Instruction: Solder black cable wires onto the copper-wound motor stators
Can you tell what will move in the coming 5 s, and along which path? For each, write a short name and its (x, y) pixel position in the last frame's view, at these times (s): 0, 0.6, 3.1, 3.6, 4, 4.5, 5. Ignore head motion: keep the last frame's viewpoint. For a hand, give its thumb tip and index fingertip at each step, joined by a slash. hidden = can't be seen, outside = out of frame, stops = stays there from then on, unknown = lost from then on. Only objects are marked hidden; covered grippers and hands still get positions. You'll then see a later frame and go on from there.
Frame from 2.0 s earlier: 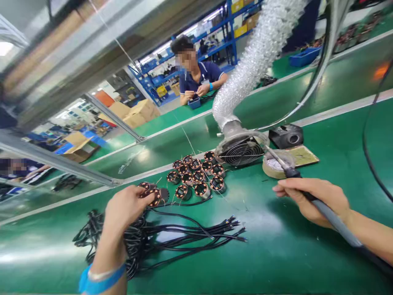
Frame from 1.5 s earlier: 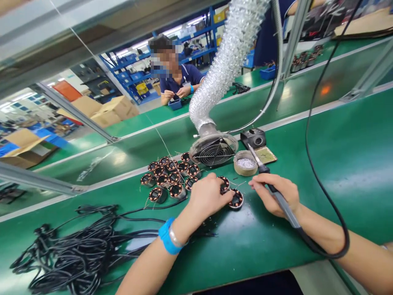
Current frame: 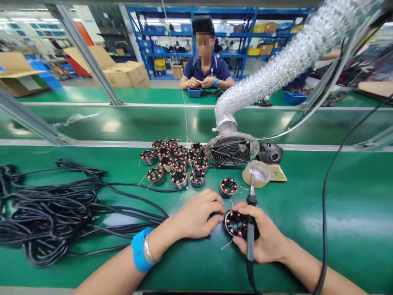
soldering iron: (251, 220) (252, 219) hidden hidden hidden (255, 223) (244, 215)
black cable: hidden hidden (98, 192) (81, 180) hidden (163, 219) (164, 207)
left hand: (222, 216)/(226, 216) (222, 213)/(217, 215) (168, 192)/(175, 193) (130, 178)/(129, 187) unknown

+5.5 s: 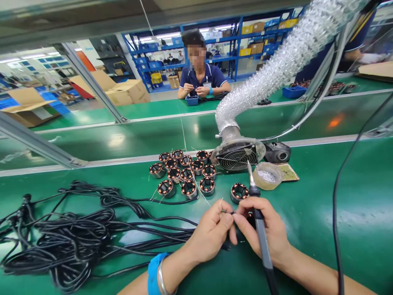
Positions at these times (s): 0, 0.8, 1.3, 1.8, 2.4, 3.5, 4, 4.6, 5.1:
soldering iron: (259, 220) (259, 223) (258, 221) (264, 222) (324, 228) (306, 250) (308, 252) (306, 250) (310, 249)
left hand: (233, 212)/(231, 217) (234, 222)/(228, 231) (235, 217)/(229, 228) (241, 212)/(231, 217) (237, 210)/(233, 216) (240, 210)/(235, 216) stops
right hand: (238, 214)/(241, 207) (243, 215)/(238, 216) (244, 214)/(239, 215) (247, 210)/(242, 212) (291, 216)/(283, 209) (276, 234)/(267, 225) (281, 239)/(272, 224) (280, 238)/(270, 226) (282, 235)/(273, 222)

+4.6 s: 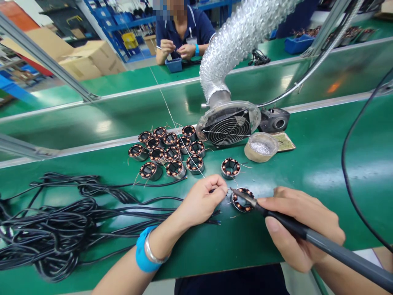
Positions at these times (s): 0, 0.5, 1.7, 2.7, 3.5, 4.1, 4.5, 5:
soldering iron: (302, 231) (307, 229) (262, 206) (323, 219) (314, 243) (321, 240) (316, 224) (272, 220)
black cable: (172, 198) (172, 199) (170, 199) (177, 208) (178, 207) (179, 207) (179, 206) (176, 203)
left hand: (228, 188)/(224, 194) (227, 188)/(224, 195) (232, 187)/(219, 198) (226, 191)/(222, 205) (226, 191)/(223, 205) (226, 191)/(223, 205) (227, 192)/(223, 206) (231, 199)/(227, 215)
right hand: (272, 216)/(261, 207) (274, 213)/(264, 202) (238, 200)/(233, 189) (283, 212)/(274, 202) (278, 227)/(263, 219) (287, 226)/(273, 213) (279, 208)/(278, 189) (244, 204)/(237, 205)

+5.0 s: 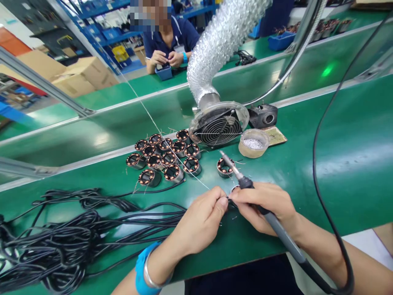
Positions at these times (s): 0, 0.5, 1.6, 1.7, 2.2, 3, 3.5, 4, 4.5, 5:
soldering iron: (265, 211) (259, 213) (310, 222) (313, 220) (312, 224) (312, 247) (297, 190) (250, 200) (258, 199) (256, 195)
black cable: (174, 205) (174, 213) (180, 211) (180, 212) (181, 212) (181, 212) (180, 212) (176, 210) (174, 198) (172, 199)
left hand: (227, 196)/(225, 212) (232, 193)/(223, 205) (225, 191)/(222, 206) (225, 192)/(222, 206) (225, 191)/(222, 206) (225, 193)/(221, 208) (225, 192)/(221, 207) (226, 189)/(221, 201) (229, 194)/(227, 200) (229, 194)/(234, 201)
right hand: (239, 199)/(232, 200) (241, 200)/(232, 200) (277, 212)/(262, 197) (280, 212)/(267, 201) (277, 213)/(264, 206) (280, 234)/(264, 218) (272, 170)/(269, 157) (238, 195)/(230, 194) (239, 197)/(234, 193) (238, 194)/(230, 185)

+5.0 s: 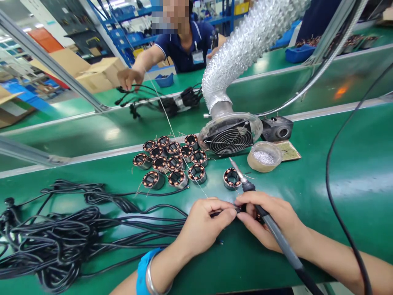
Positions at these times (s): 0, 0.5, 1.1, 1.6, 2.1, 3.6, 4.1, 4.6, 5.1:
soldering iron: (265, 217) (261, 221) (301, 221) (265, 203) (264, 206) hidden hidden (271, 211) (273, 209)
copper-wound motor stator: (247, 210) (249, 217) (266, 265) stops
copper-wound motor stator: (232, 179) (232, 179) (232, 180) (245, 200) (245, 202) hidden hidden (248, 206) (242, 209)
black cable: (175, 209) (187, 219) (226, 234) stops
black cable: hidden hidden hidden hidden hidden (111, 213) (93, 210) (168, 219) (224, 209)
left hand: (235, 210)/(239, 218) (236, 230)/(245, 225) (232, 178)/(228, 174) (225, 195)/(221, 202) (229, 186)/(221, 194) (176, 205)/(181, 204) (57, 189)/(59, 200) (184, 208)/(174, 209) (221, 208)/(220, 214)
right hand: (245, 212)/(238, 202) (245, 211)/(238, 206) (268, 210)/(268, 202) (252, 210)/(244, 194) (244, 212)/(242, 195) unknown

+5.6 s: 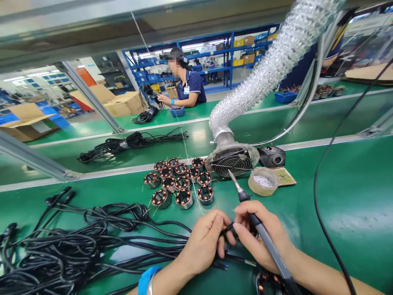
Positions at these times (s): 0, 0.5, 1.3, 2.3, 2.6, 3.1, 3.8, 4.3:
soldering iron: (259, 228) (251, 238) (255, 225) (261, 226) (281, 228) (290, 229) (279, 246) (282, 247)
copper-wound motor stator: (247, 227) (247, 227) (247, 227) (245, 222) (241, 218) stops
black cable: (226, 229) (178, 224) (178, 223) (178, 220) stops
left hand: (227, 214)/(230, 228) (225, 213)/(222, 226) (229, 227)/(227, 235) (228, 209)/(222, 217) (225, 212)/(222, 219) stops
right hand: (238, 224)/(235, 215) (232, 231)/(230, 224) (241, 220)/(233, 214) (249, 231)/(241, 213) (259, 219)/(247, 204) (265, 222)/(255, 215) (260, 236)/(244, 226) (263, 235)/(248, 226)

